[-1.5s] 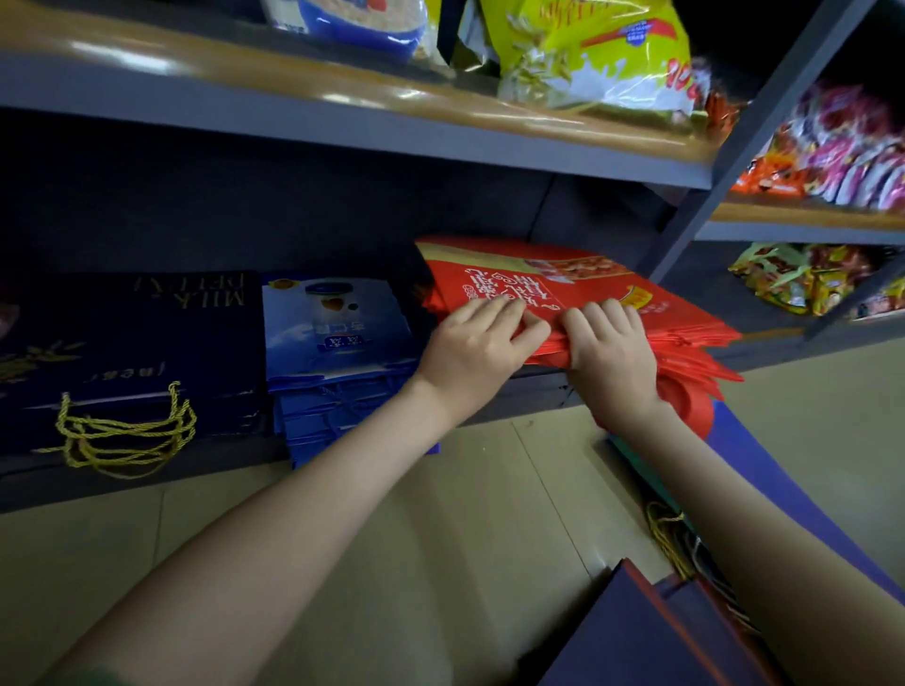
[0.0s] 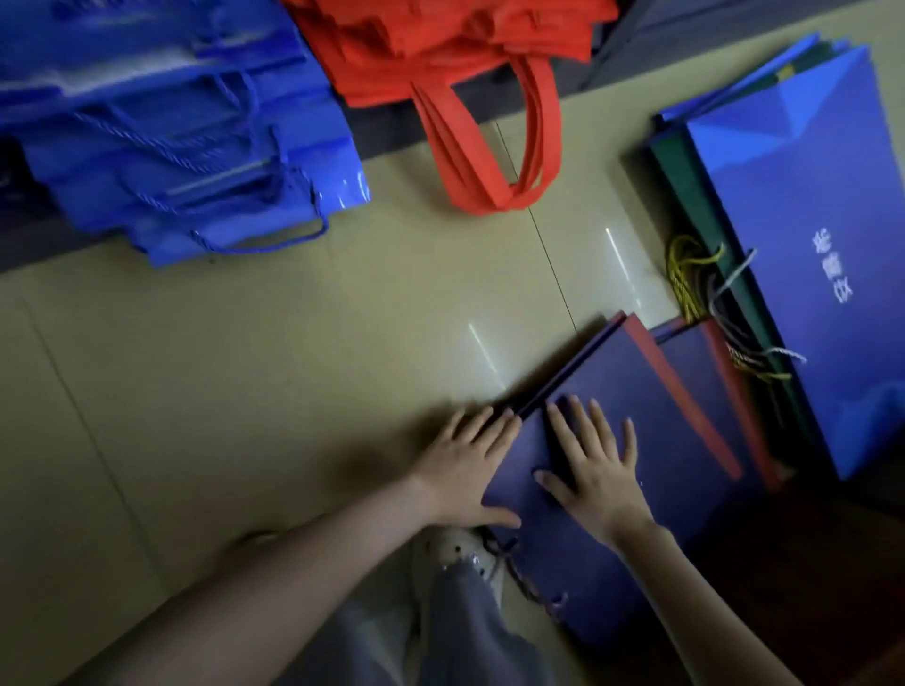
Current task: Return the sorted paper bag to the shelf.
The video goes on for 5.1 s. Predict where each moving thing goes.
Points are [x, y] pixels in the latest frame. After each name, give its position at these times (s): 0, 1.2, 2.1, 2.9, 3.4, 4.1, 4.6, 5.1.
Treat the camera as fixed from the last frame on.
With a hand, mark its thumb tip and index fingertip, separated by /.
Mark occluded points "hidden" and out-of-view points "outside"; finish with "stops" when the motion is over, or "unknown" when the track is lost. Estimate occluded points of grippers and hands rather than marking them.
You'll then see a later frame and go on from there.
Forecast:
navy paper bags with red trim and braided handles: [629, 460] [631, 445] [456, 374] [345, 473] [253, 505] [287, 417] [375, 392] outside
left hand: [511, 510]/[512, 419] [543, 457]/[560, 385] [401, 433]/[326, 350] outside unknown
right hand: [539, 460]/[555, 404] [512, 547]/[590, 471] [496, 459]/[535, 422] [493, 633]/[575, 467] outside/[725, 370] [603, 599]/[674, 232] [728, 533]/[799, 205] outside

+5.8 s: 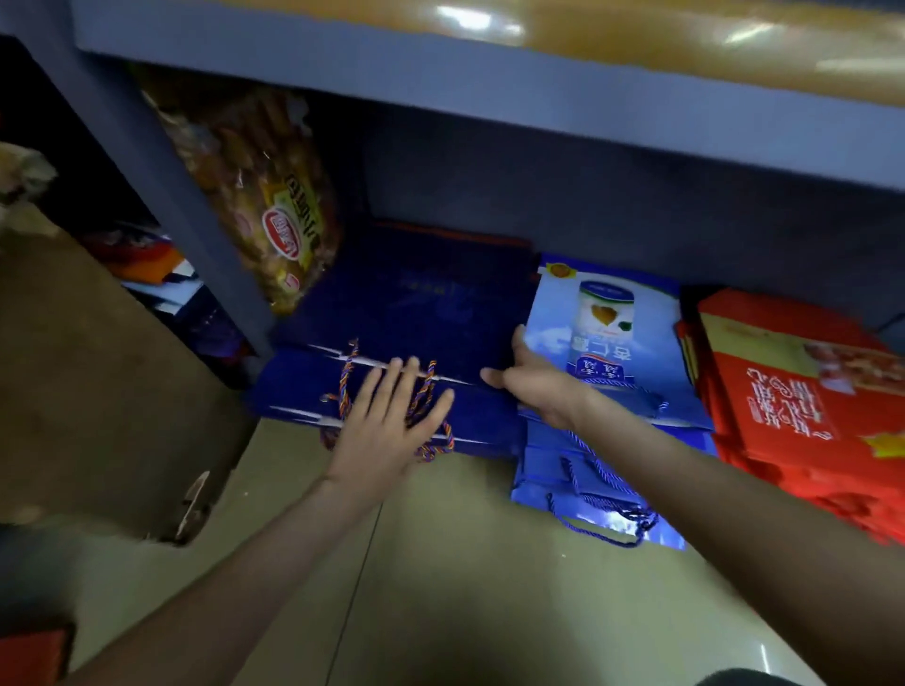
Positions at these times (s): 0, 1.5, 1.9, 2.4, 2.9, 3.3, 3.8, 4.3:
navy paper bags with red trim and braided handles: [410, 325] hidden hidden hidden hidden outside stops
left hand: [403, 462]/[438, 388] outside outside outside outside outside outside outside
right hand: [480, 370]/[509, 327] outside outside outside outside outside outside outside

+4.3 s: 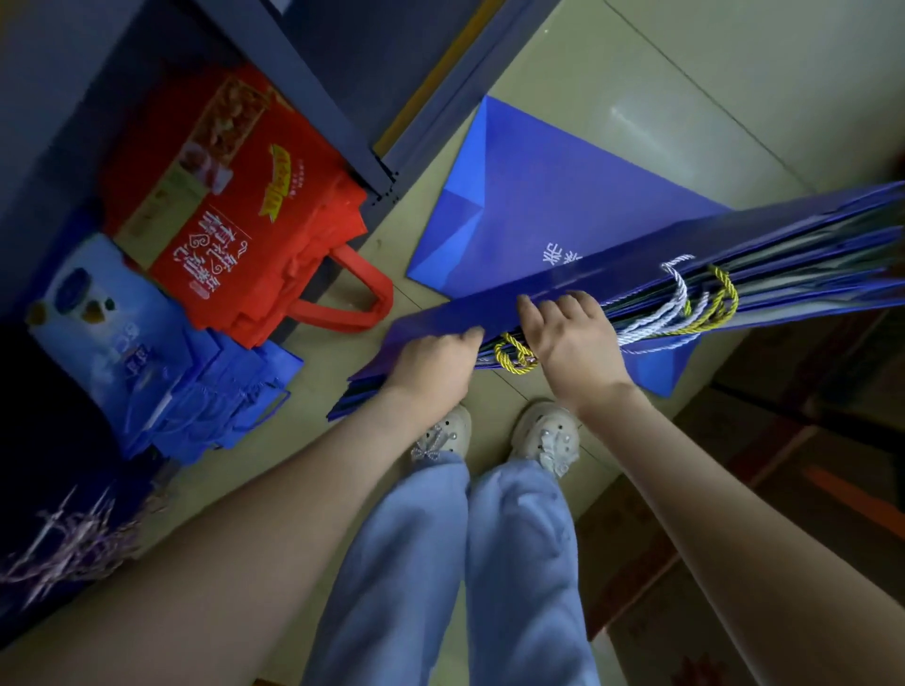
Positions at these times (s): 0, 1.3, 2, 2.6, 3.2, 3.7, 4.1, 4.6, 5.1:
stack of large blue and green paper bags: [636, 290] outside outside outside outside stops
single large blue paper bag: [566, 219] [566, 219] [566, 219] [566, 219] [582, 230] [592, 271] [653, 227] [602, 59] [517, 9]
left hand: [457, 352]/[474, 316] [473, 59]/[488, 27] [460, 73]/[486, 30] [459, 120]/[471, 54] [529, 206]/[560, 133] [543, 220]/[593, 178] [609, 121]/[642, 108] [540, 11]/outside outside
right hand: [558, 333]/[535, 307] [574, 8]/outside [558, 10]/[654, 30] [514, 2]/outside [565, 233]/[605, 162] [605, 205]/[618, 184] [676, 155]/[677, 108] [581, 119]/[627, 2] [500, 144]/[482, 28]

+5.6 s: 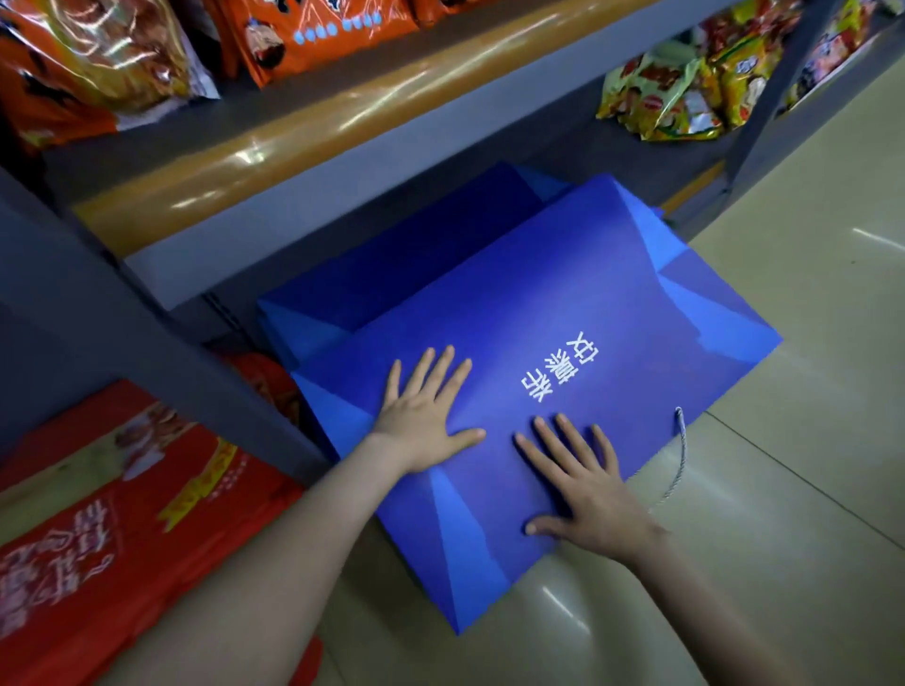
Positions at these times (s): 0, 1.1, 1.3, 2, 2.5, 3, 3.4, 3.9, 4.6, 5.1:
single large blue paper bag: [530, 375] [471, 276] [485, 286] [485, 286] [485, 286] [485, 286] [485, 286] [485, 286] hidden hidden
left hand: [481, 427]/[463, 355] [458, 396]/[438, 350] [473, 431]/[483, 376] unknown
right hand: [517, 526]/[520, 432] [507, 373]/[515, 311] [537, 442]/[551, 386] unknown

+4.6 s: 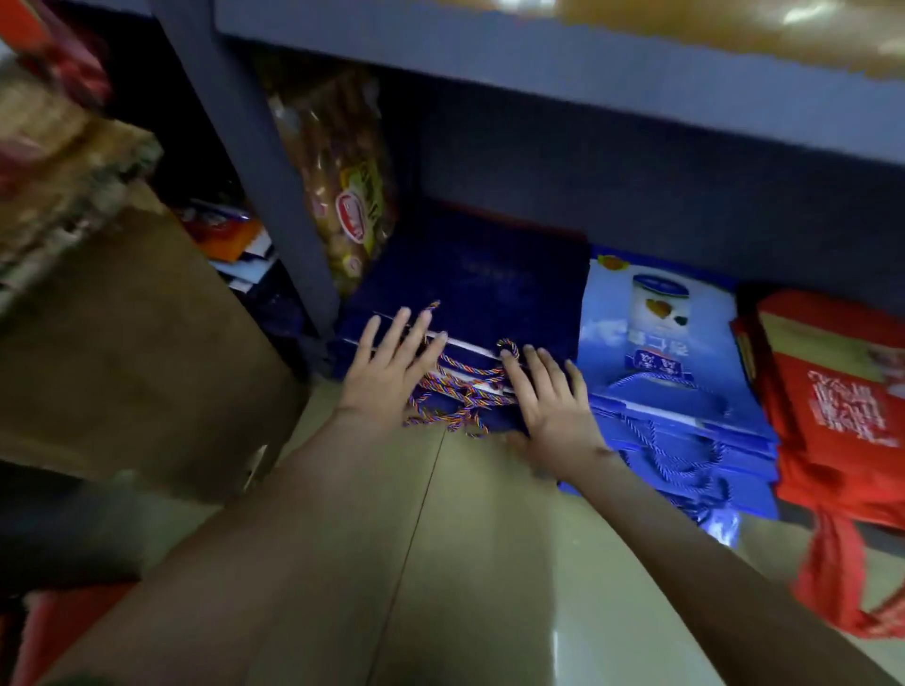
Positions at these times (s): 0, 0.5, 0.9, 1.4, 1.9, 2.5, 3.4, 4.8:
left hand: [401, 401]/[431, 329] [394, 393]/[418, 322] [407, 396]/[438, 326] [397, 371]/[425, 348] [376, 354]/[380, 312] [454, 408]/[478, 340] [436, 444]/[437, 393] [615, 519]/[666, 473]
right hand: [500, 440]/[512, 356] [494, 409]/[518, 337] [509, 386]/[518, 322] [525, 418]/[502, 366] [534, 407]/[528, 328] [514, 434]/[524, 339] [551, 447]/[546, 365] [691, 508]/[659, 471]

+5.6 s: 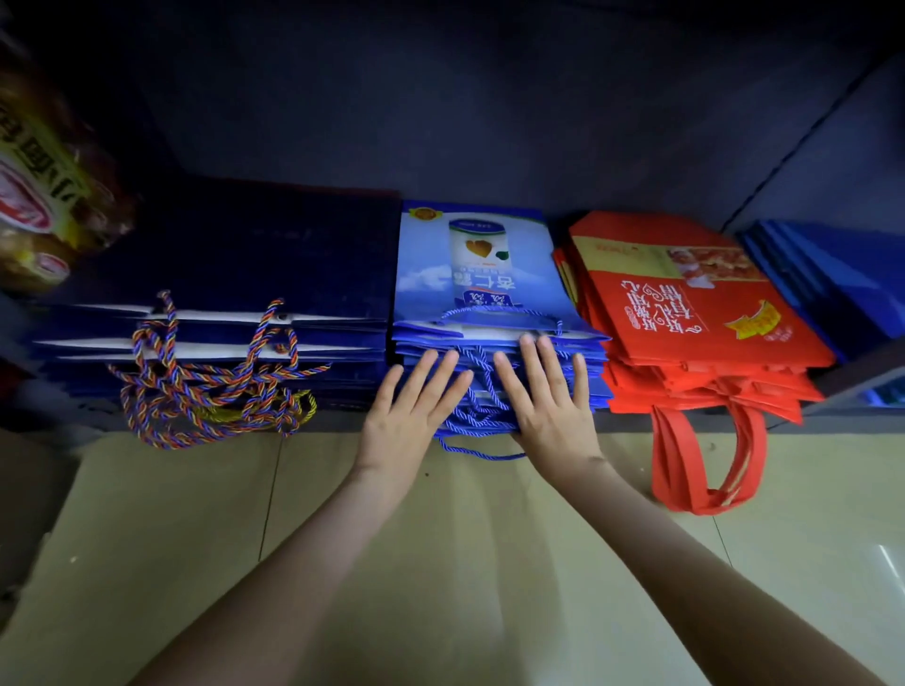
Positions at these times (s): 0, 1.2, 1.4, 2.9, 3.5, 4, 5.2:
stack of red tote bags: [690, 304] [690, 304] [690, 304] [690, 304] [676, 311] [657, 310] [670, 320]
stack of light blue almond-drink bags: [488, 304] [480, 306] [480, 306] [483, 280] [495, 298] [506, 301] [506, 301]
left hand: [431, 402]/[469, 368] [458, 415]/[499, 349] [455, 431]/[513, 383] [434, 358]/[458, 296] [646, 389]/[615, 300] [675, 398]/[665, 317] [723, 369]/[724, 362]
right hand: [527, 418]/[505, 344] [546, 389]/[599, 334] [534, 444]/[595, 359] [548, 364]/[540, 292] [668, 409]/[686, 345] [702, 407]/[720, 330] [762, 394]/[766, 345]

